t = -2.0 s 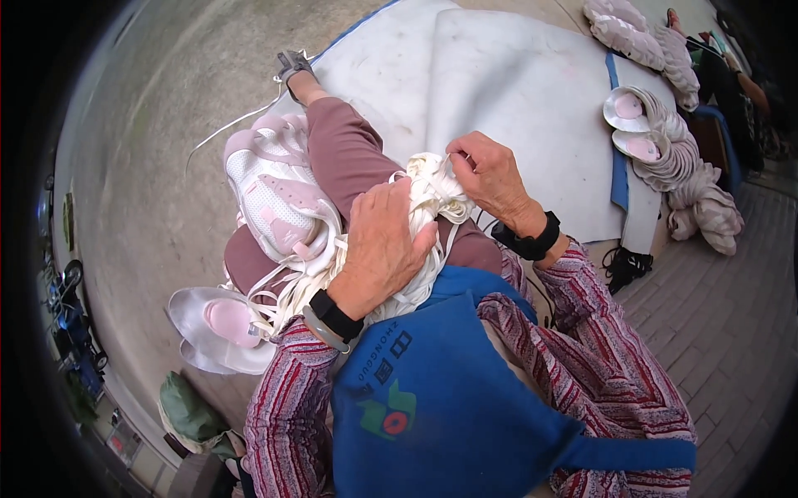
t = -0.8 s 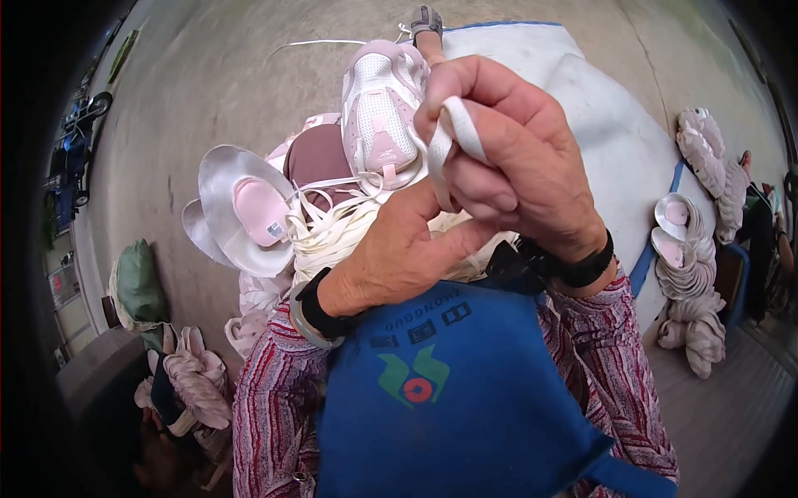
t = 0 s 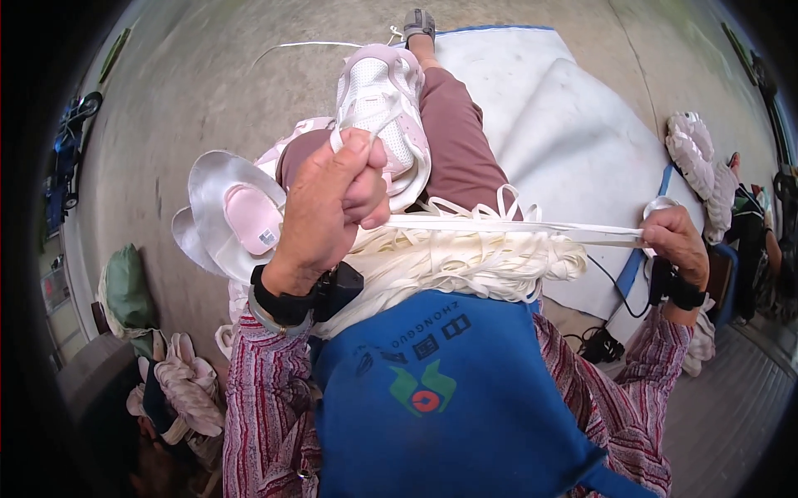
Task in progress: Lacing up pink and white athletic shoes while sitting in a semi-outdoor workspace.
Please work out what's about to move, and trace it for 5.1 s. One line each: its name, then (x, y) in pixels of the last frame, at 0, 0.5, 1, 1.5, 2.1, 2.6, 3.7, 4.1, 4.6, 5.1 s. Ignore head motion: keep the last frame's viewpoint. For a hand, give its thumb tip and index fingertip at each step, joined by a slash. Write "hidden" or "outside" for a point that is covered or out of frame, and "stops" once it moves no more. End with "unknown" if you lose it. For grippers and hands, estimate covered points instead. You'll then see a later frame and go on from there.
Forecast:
white flat shoelace: (499, 227) (440, 188) (368, 173) (362, 179) (384, 175) (387, 173) stops
pink and white shoe upper: (382, 112) (382, 112) (382, 112) (382, 112) (382, 112) (382, 112) (378, 129) stops
left hand: (359, 135)/(381, 160) (234, 155)/(256, 161) (204, 156)/(222, 153) (262, 190)/(274, 198) (331, 153)/(313, 159) (336, 142)/(338, 141) (367, 130)/(348, 133) (361, 123)/(349, 130) (371, 112)/(365, 105) (371, 111)/(368, 102)
right hand: (635, 236)/(636, 247) (657, 152)/(663, 156) (553, 70)/(540, 94) (463, 119)/(449, 129) (460, 156)/(454, 142) (426, 144)/(443, 134) (406, 112)/(403, 108) (397, 103)/(394, 99) stops

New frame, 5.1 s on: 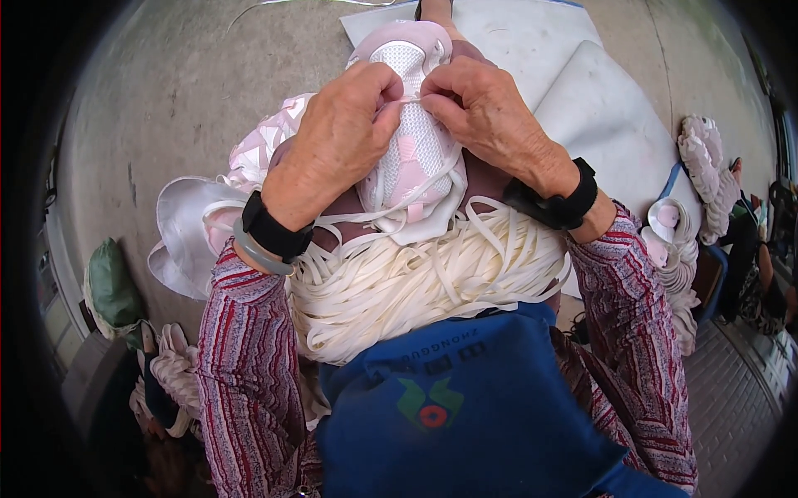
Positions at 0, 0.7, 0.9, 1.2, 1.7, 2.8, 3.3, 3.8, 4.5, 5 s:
left hand: (395, 105)/(391, 93) (393, 102)/(389, 94) (393, 101)/(389, 94) (393, 100)/(387, 95) (390, 101)/(385, 95) (391, 100)/(382, 99) (391, 99)/(383, 97) (390, 128)/(364, 113) (387, 123)/(367, 121) (383, 116)/(372, 110)
right hand: (432, 98)/(428, 95) (430, 100)/(427, 91) (429, 100)/(427, 92) (426, 101)/(426, 93) (422, 105)/(423, 98) (427, 105)/(428, 99) (420, 104)/(425, 98) (416, 100)/(411, 88) (430, 101)/(431, 92) (425, 95)/(429, 95)

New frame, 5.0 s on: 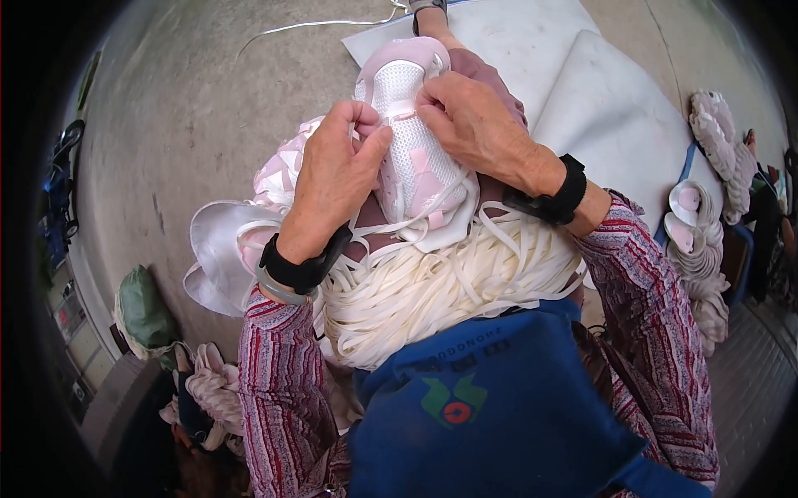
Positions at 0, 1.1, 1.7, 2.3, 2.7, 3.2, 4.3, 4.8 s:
white flat shoelace: (434, 204) (426, 210) (347, 152) (339, 164) (241, 256) hidden (333, 277) outside
pink and white shoe upper: (411, 139) (408, 151) (399, 125) (399, 125) (422, 137) (410, 131) (418, 134) (418, 134)
left hand: (388, 132)/(378, 127) (362, 139)/(361, 143) (325, 186)/(347, 174) (389, 214)/(405, 213) (118, 346)/(127, 322) unknown
right hand: (425, 107)/(430, 107) (386, 141)/(381, 131) (364, 208)/(370, 210) (388, 204)/(385, 194) (475, 169)/(480, 144) (479, 195)/(493, 169) (463, 307)/(427, 296) unknown

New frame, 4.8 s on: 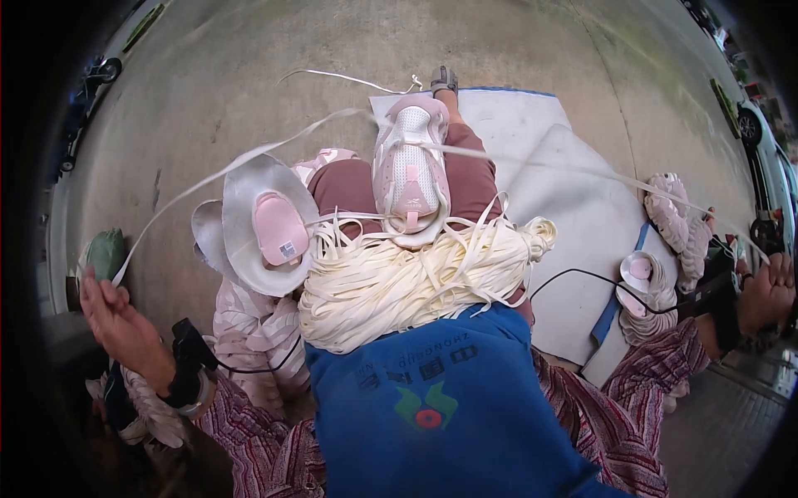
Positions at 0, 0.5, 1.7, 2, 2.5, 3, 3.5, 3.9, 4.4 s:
white flat shoelace: (418, 144) (411, 143) (411, 144) (398, 151) (404, 147) stops
left hand: (92, 279)/(95, 260) (295, 162)/(301, 152) (352, 140)/(354, 135) (373, 169)/(374, 173) (379, 150)/(378, 153) (381, 146)/(374, 152) (380, 142)/(372, 150) (387, 145)/(378, 147) (390, 154)/(381, 152)
right hand: (788, 247)/(787, 243) (453, 158)/(457, 157) (459, 140)/(454, 130) (422, 160)/(418, 156) (431, 148)/(431, 147) (439, 147)/(441, 148) (438, 146)/(440, 149) (429, 147)/(430, 148) (428, 151)/(434, 147)

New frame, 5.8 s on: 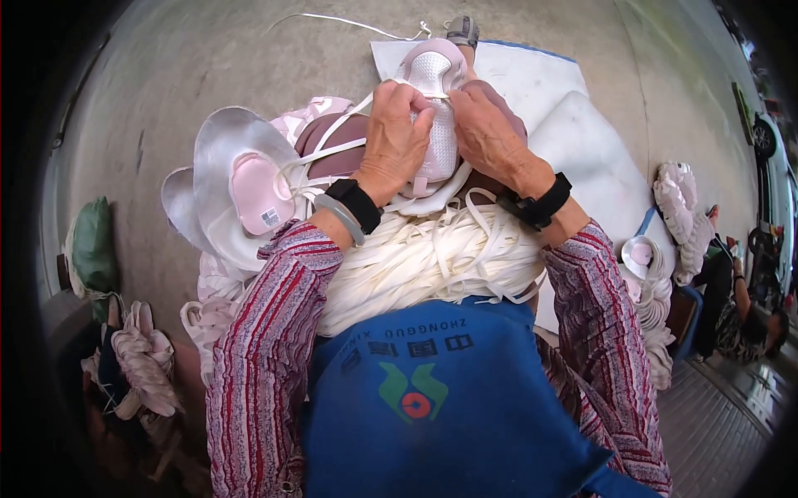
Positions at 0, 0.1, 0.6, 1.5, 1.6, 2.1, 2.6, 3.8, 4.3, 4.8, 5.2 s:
white flat shoelace: (368, 102) (367, 102) (367, 101) (436, 110) (437, 112) (415, 98) (439, 98) (479, 115) (445, 108) (430, 92) (414, 112)
pink and white shoe upper: (434, 118) (436, 118) (438, 120) (436, 129) (437, 127) (427, 126) (425, 110) (416, 120) (424, 126) stops
left hand: (428, 118)/(418, 109) (435, 108)/(420, 104) (430, 111)/(417, 105) (437, 124)/(421, 117) (438, 124)/(422, 118) (419, 120)/(409, 119) (415, 132)/(397, 97) (386, 125)/(387, 90) (387, 124)/(392, 92) (398, 124)/(397, 89) (400, 122)/(400, 91)
right hand: (462, 127)/(452, 110) (459, 123)/(457, 106) (462, 119)/(450, 97) (462, 131)/(451, 110) (459, 131)/(448, 113) (447, 120)/(441, 108) (385, 191)/(386, 183) (583, 128)/(573, 126) (465, 116)/(464, 146) (479, 94)/(453, 113) (419, 126)/(430, 119)

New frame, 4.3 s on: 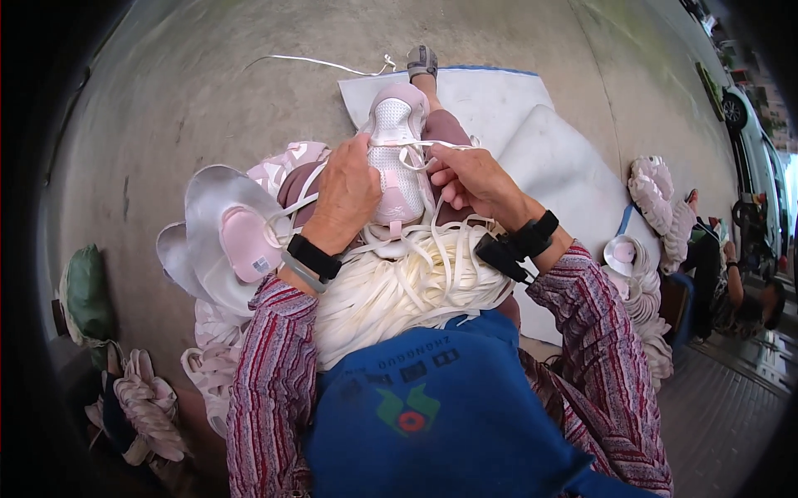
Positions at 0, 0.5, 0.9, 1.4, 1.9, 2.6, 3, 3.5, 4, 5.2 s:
white flat shoelace: (414, 146) (396, 141) (385, 155) (386, 150) (378, 151) (377, 271) (460, 237) (394, 216) (395, 165) (405, 162)
left hand: (361, 168)/(363, 136) (371, 167)/(368, 133) (373, 164)/(370, 134) (369, 161)/(374, 136) (371, 163)/(370, 140) (409, 179)/(424, 196) (527, 390)/(519, 381) (397, 175)/(411, 197) (379, 194)/(373, 216) (391, 199)/(376, 205)
right hand: (433, 152)/(435, 180) (440, 138)/(418, 158) (391, 168)/(400, 160) (392, 155)/(403, 154) (386, 162)/(399, 156) (430, 364)/(441, 373) (449, 207)/(424, 226) (383, 289)/(386, 285) (422, 151)/(426, 142) (427, 179)/(437, 171)

